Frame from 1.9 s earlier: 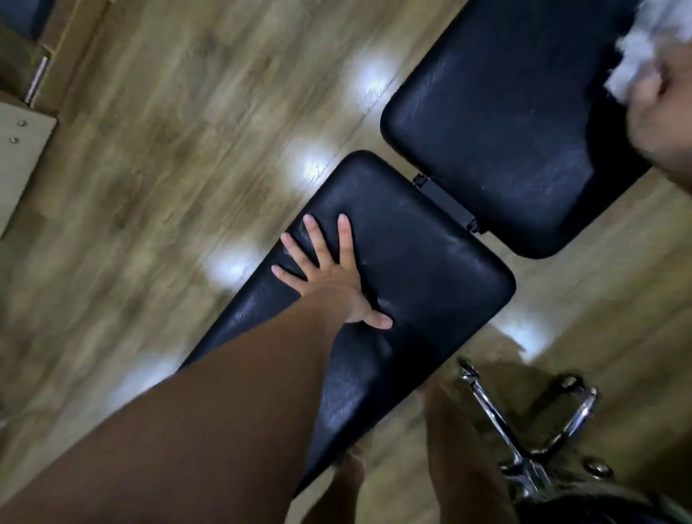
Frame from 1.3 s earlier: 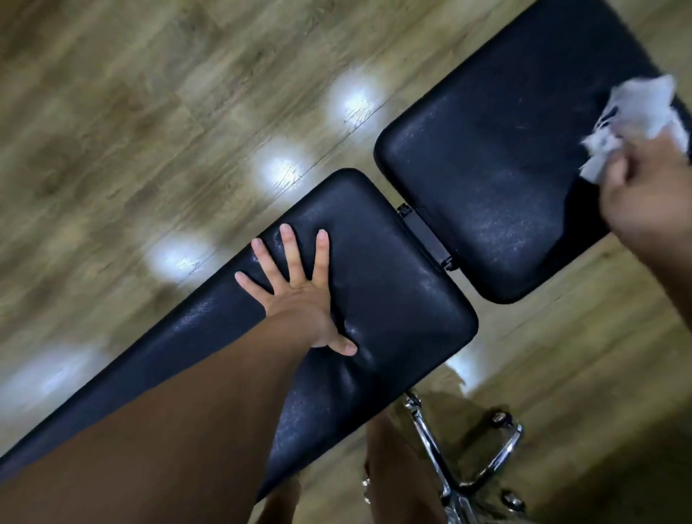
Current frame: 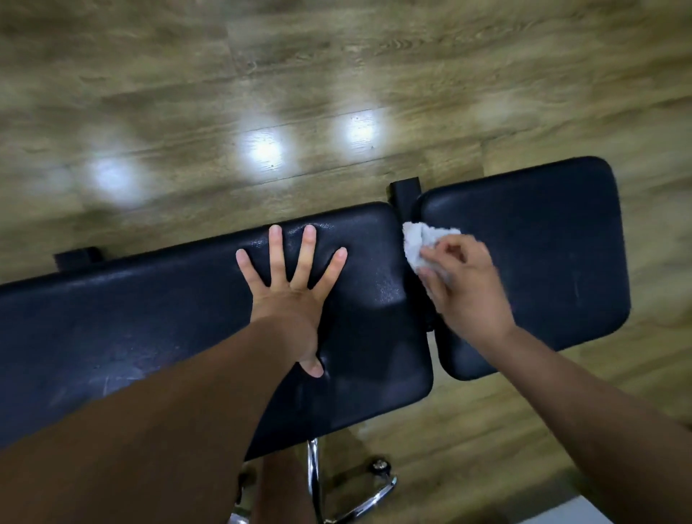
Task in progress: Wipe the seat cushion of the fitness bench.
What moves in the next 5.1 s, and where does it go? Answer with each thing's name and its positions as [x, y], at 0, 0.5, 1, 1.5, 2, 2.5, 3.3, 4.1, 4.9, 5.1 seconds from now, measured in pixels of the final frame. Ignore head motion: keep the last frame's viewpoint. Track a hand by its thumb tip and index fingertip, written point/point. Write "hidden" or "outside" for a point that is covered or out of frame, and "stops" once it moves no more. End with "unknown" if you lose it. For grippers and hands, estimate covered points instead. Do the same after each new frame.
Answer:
small white towel: [426, 243] [411, 215] [408, 207] [415, 185] [424, 174] [452, 190] [437, 178] [633, 209] [488, 292] [614, 232]
left hand: [322, 375]/[334, 246] [323, 373]/[336, 247] [381, 311]/[391, 211] [392, 297]/[394, 183] [389, 294]/[394, 181] [397, 296]/[390, 193] [394, 296]/[392, 194] [393, 298]/[393, 201] [392, 293]/[393, 201] [390, 288]/[394, 201]
right hand: [426, 271]/[423, 258] [424, 242]/[425, 242] [410, 247]/[410, 235] [407, 196]/[406, 195] [437, 180]/[452, 173] [472, 176]/[456, 167] [459, 181]/[448, 176] [643, 204]/[610, 228] [489, 311]/[488, 282] [607, 246]/[618, 226]

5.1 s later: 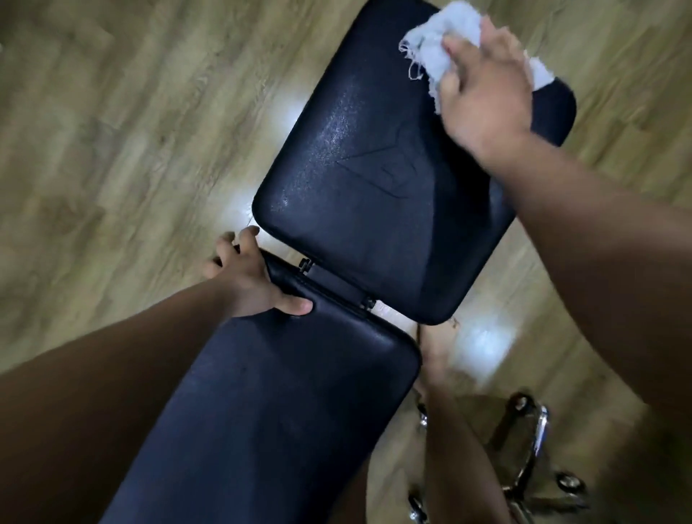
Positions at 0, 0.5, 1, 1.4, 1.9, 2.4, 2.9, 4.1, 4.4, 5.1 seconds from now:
small white towel: [454, 45] [425, 116] [330, 220] [314, 111] [468, 30] [470, 251] [500, 246] [370, 326] [370, 319] [480, 446]
right hand: [457, 68]/[458, 33] [419, 139]/[417, 107] [347, 243]/[327, 219] [313, 159]/[289, 119] [481, 74]/[478, 41] [446, 284]/[464, 259] [486, 253]/[489, 255] [353, 352]/[385, 333] [346, 331]/[364, 352] [447, 433]/[473, 443]

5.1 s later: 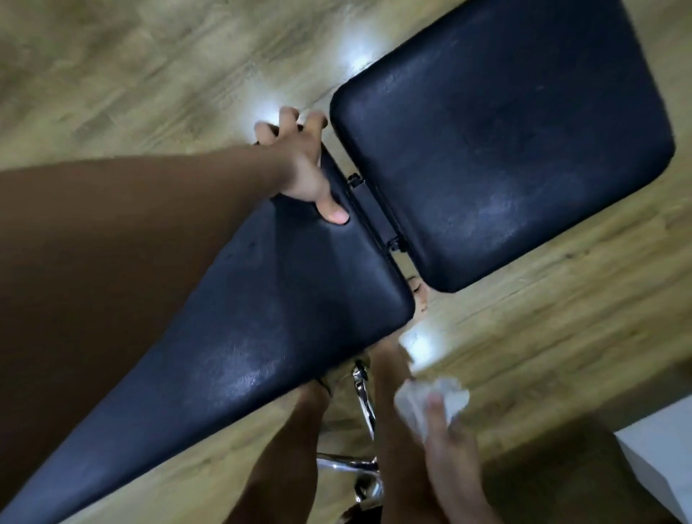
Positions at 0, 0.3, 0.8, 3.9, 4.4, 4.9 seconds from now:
small white towel: [429, 402] [434, 310] [274, 104] [171, 160] [188, 358] [257, 509]
left hand: [343, 222]/[324, 129] [340, 221]/[308, 108] [250, 334]/[215, 293] [239, 356]/[213, 327] [196, 432]/[113, 376] [199, 428]/[115, 374]
right hand: [413, 379]/[418, 399] [419, 318]/[418, 313] [307, 147]/[273, 126] [184, 127]/[172, 113] [181, 345]/[172, 357] [246, 481]/[234, 487]

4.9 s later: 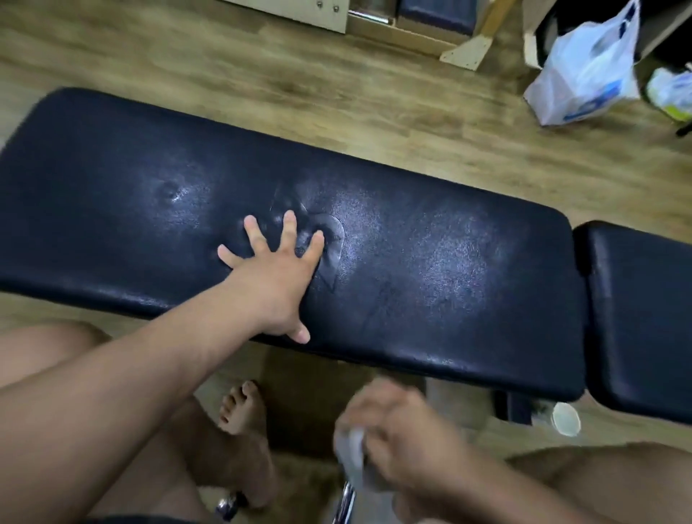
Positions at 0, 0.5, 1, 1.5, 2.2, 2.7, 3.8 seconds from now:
small white towel: [355, 456] [344, 248] [468, 274] [404, 156] [216, 236] [227, 144] [178, 98]
left hand: [306, 338]/[320, 229] [298, 332]/[317, 233] [255, 354]/[249, 267] [232, 359]/[238, 289] [170, 299]/[162, 227] [129, 325]/[120, 239] outside/[4, 248]
right hand: [371, 409]/[348, 407] [363, 285]/[344, 273] [493, 263]/[478, 256] [415, 160]/[396, 153] [238, 254]/[231, 251] [227, 166]/[229, 166] [158, 94]/[185, 106]

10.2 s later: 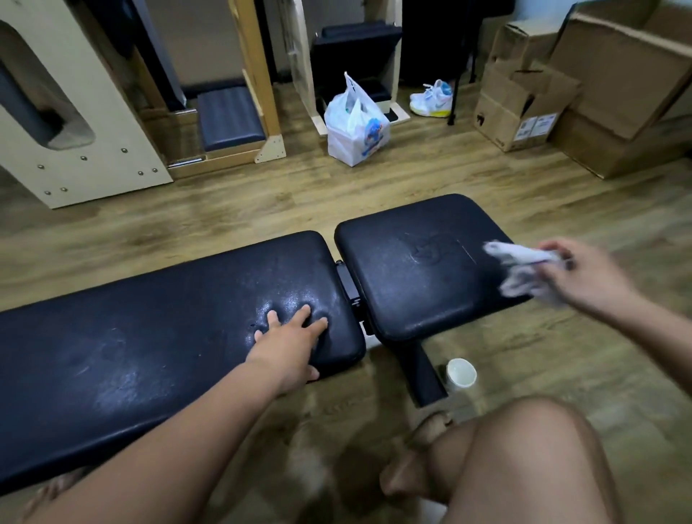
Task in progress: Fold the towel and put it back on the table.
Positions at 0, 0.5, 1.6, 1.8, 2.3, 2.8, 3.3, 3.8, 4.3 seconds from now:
small white towel: [527, 270] [292, 443] [219, 504] [240, 434] [251, 237] [575, 201] outside hidden hidden
left hand: [315, 369]/[322, 316] [289, 435]/[282, 421] [180, 495]/[163, 439] [190, 443]/[166, 377] outside outside unknown
right hand: [544, 264]/[535, 260] [297, 447]/[301, 410] [233, 481]/[288, 471] [285, 377]/[323, 378] [413, 88]/[407, 28] unknown

